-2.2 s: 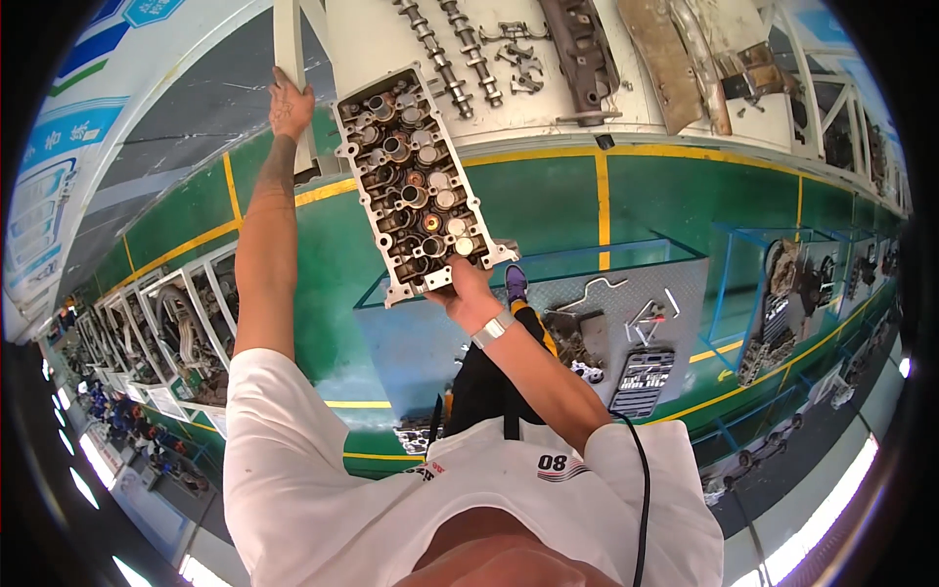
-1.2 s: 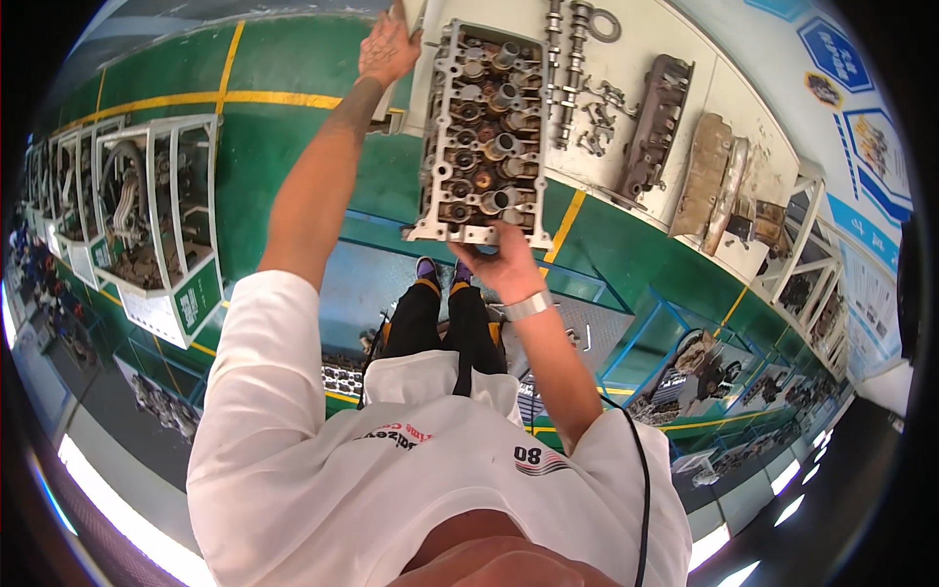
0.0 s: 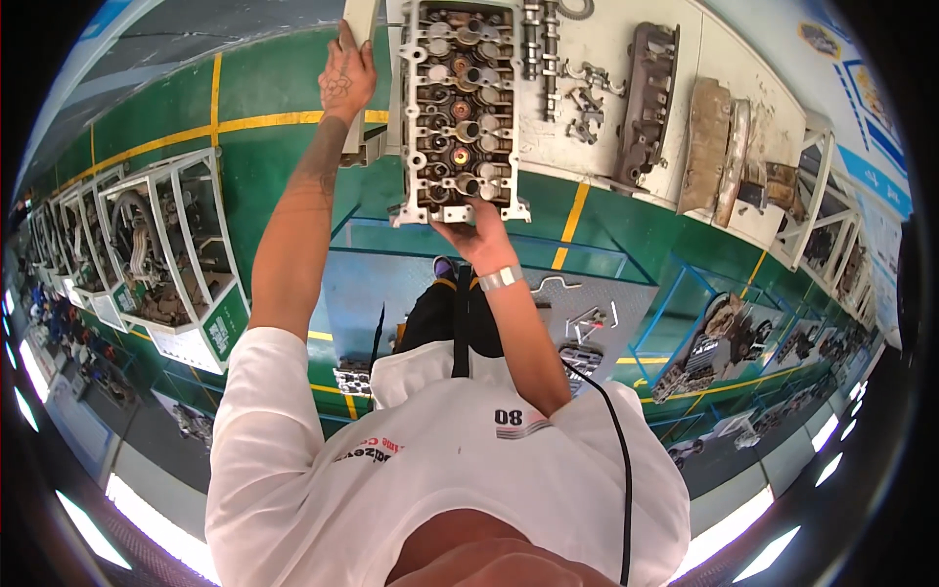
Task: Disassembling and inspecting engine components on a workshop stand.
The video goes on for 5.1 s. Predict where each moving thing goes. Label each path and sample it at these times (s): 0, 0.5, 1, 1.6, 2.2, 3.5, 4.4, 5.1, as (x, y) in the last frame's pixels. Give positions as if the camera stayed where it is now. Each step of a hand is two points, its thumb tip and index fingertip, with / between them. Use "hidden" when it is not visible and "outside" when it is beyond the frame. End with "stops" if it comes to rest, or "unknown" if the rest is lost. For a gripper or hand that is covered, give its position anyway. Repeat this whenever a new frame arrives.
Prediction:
aluminium cylinder head with valve tappets: (461, 110) (446, 100) (447, 83) (436, 54) (439, 37) stops
steel camshaft: (550, 53) (550, 53) (550, 53) hidden hidden hidden (605, 41) (565, 95)
left hand: (368, 42)/(341, 21) (369, 46)/(343, 24) (367, 42)/(342, 21) (363, 41)/(337, 19) (356, 40)/(331, 19) (383, 21)/outside (362, 33)/(335, 11) (343, 32)/(319, 16)
right hand: (465, 196)/(453, 188) (439, 186)/(433, 174) (445, 161)/(441, 154) (442, 115)/(444, 111) (430, 172)/(430, 153) outside (583, 52)/(580, 69) (622, 149)/(624, 154)

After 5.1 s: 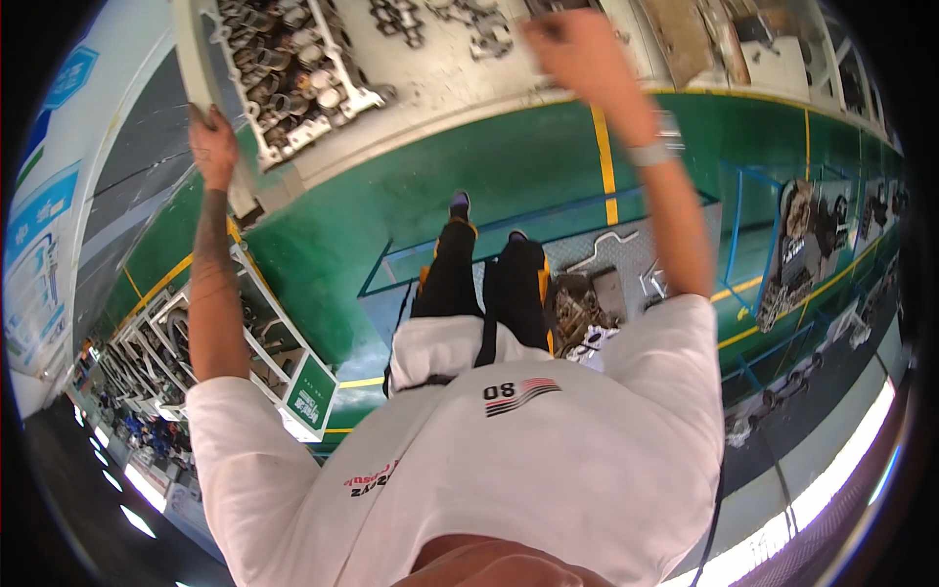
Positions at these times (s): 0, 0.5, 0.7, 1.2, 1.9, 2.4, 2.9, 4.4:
four-cylinder engine block: (582, 316) (582, 316) (582, 316) (586, 350) (570, 340) (570, 334) (560, 340) (587, 358)
metal head gasket: hidden hidden hidden (581, 357) (558, 357) (556, 346) (571, 341) hidden
left hand: (209, 110)/(189, 108) (243, 147)/(221, 138) (418, 170)/(410, 162) (625, 207)/(635, 207) (569, 302)/(574, 311) (568, 303)/(571, 314) (583, 296)/(583, 295) (597, 371)/(607, 374)
right hand: (520, 29)/(540, 39) (572, 252)/(570, 256) (523, 192)/(519, 194) (600, 324)/(595, 334) (534, 318)/(543, 337) (524, 318)/(519, 341) (555, 277)/(550, 275) (572, 360)/(558, 359)

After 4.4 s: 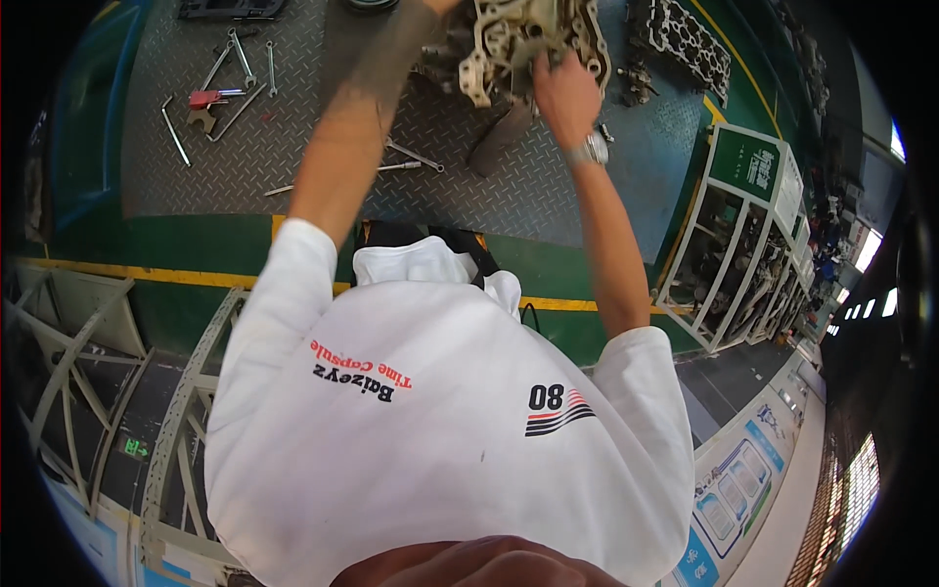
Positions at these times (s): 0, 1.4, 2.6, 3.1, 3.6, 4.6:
four-cylinder engine block: (525, 44) outside (540, 18) hidden hidden (490, 13)
left hand: outside outside outside (216, 505)/(215, 523) outside (414, 528)/(406, 535)
right hand: (560, 64)/(578, 81) (591, 79)/(597, 70) (588, 17)/(590, 14) outside (377, 84)/(380, 68) outside

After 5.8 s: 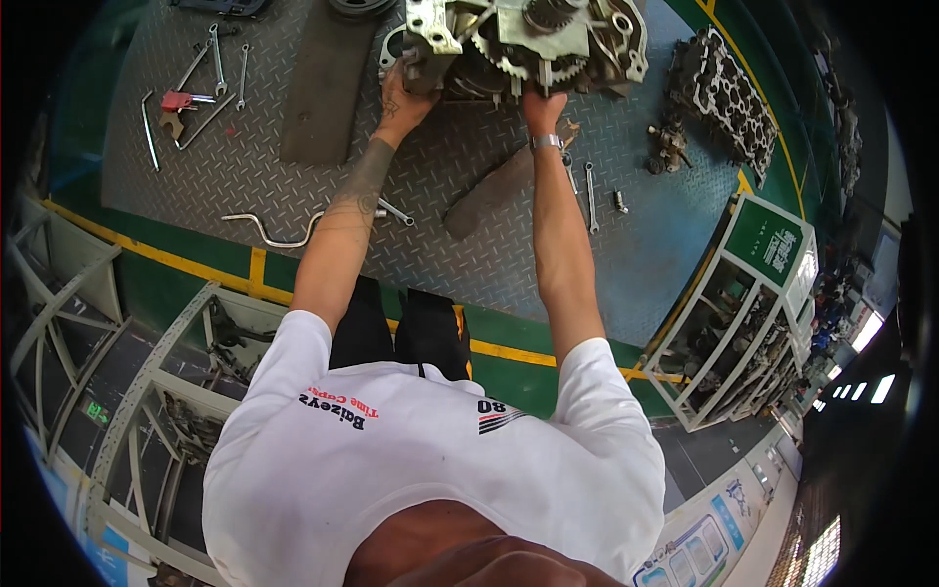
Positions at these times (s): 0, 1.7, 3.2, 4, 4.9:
four-cylinder engine block: (516, 41) (530, 120) (512, 91) (516, 103) (456, 148)
left hand: (444, 89)/(428, 61) (405, 190)/(389, 141) outside (322, 23)/(318, 11) (227, 408)/(227, 403)
right hand: (531, 82)/(536, 74) (499, 211)/(519, 203) (551, 144)/(562, 160) (572, 147)/(575, 159) (593, 147)/(592, 148)

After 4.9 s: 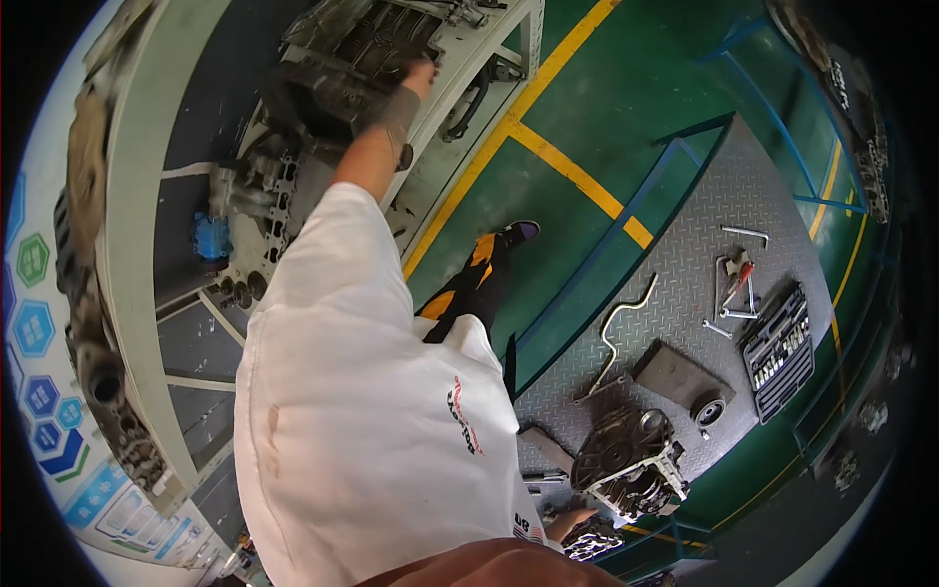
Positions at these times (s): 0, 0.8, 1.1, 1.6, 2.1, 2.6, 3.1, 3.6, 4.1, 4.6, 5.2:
four-cylinder engine block: (631, 462) (631, 462) (631, 462) (631, 462) (631, 462) (631, 462) (637, 436) (628, 446) (621, 477) (640, 473) (640, 473)
bent chrome speed handle: (609, 330) (609, 330) (609, 330) (609, 330) (609, 330) (609, 330) (609, 330) (609, 330) (599, 311) (624, 336) (634, 401)
left hand: (421, 56)/(428, 60) (380, 26)/(372, 22) (401, 31)/(397, 30) (372, 18)/(368, 15) (586, 154)/(586, 156) (632, 402)/(644, 402) (666, 423)/(692, 420) (650, 427)/(677, 426) (577, 363)/(586, 363) (580, 374)/(592, 376) (582, 401)/(591, 411)
right hand: (595, 488)/(590, 483) (530, 453)/(525, 452) (502, 475)/(496, 475) (538, 448)/(531, 449) (490, 450)/(488, 452) (361, 458)/(358, 454) (580, 485)/(579, 490) (601, 465)/(603, 475) (573, 483)/(574, 491) (587, 405)/(583, 407) (597, 426)/(577, 422)

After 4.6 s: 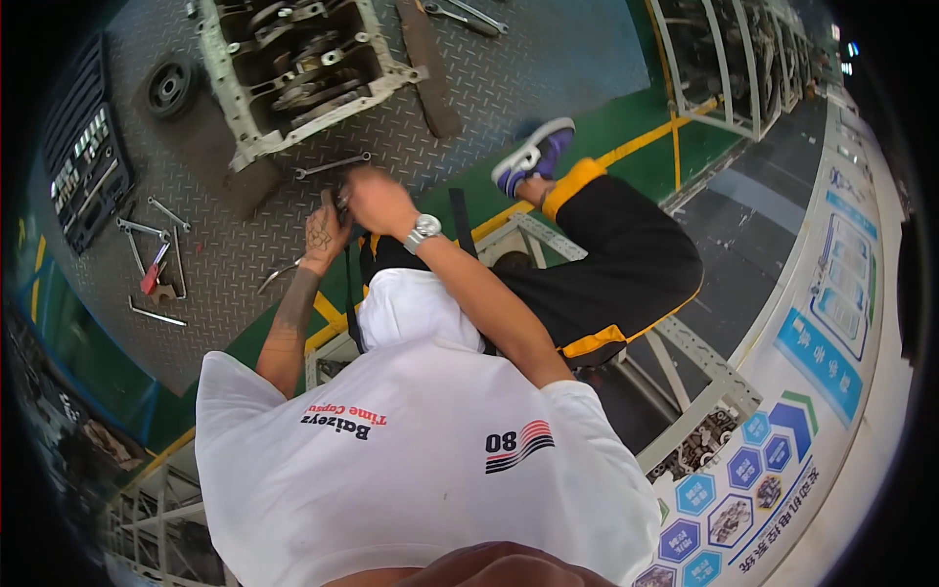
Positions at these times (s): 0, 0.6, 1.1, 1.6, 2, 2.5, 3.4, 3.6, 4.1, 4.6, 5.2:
bent chrome speed handle: (293, 266) (296, 263) (247, 334) (225, 338) (207, 284) (205, 258) stops
short chrome socket: hidden (357, 247) (327, 293) (307, 207) (142, 182) hidden hidden hidden hidden hidden hidden
chrome socket: hidden hidden hidden hidden hidden hidden hidden (99, 143) (130, 128) hidden hidden
left hand: (351, 206)/(336, 192) (361, 255)/(352, 230) (326, 294)/(317, 285) (250, 285)/(247, 286) (250, 227)/(247, 231) (170, 177)/(164, 177) (92, 167)/(99, 163) (90, 149)/(104, 127) (121, 136)/(128, 134) (79, 221)/(73, 216) (79, 167)/(83, 158)
right hand: (353, 194)/(359, 184) (351, 259)/(376, 251) (338, 298)/(345, 278) (307, 219)/(309, 217) (134, 182)/(138, 183) (219, 113)/(214, 88) (212, 127)/(210, 115) (221, 119)/(220, 106) (214, 120)/(214, 105) (212, 125)/(209, 119) (227, 113)/(226, 107)

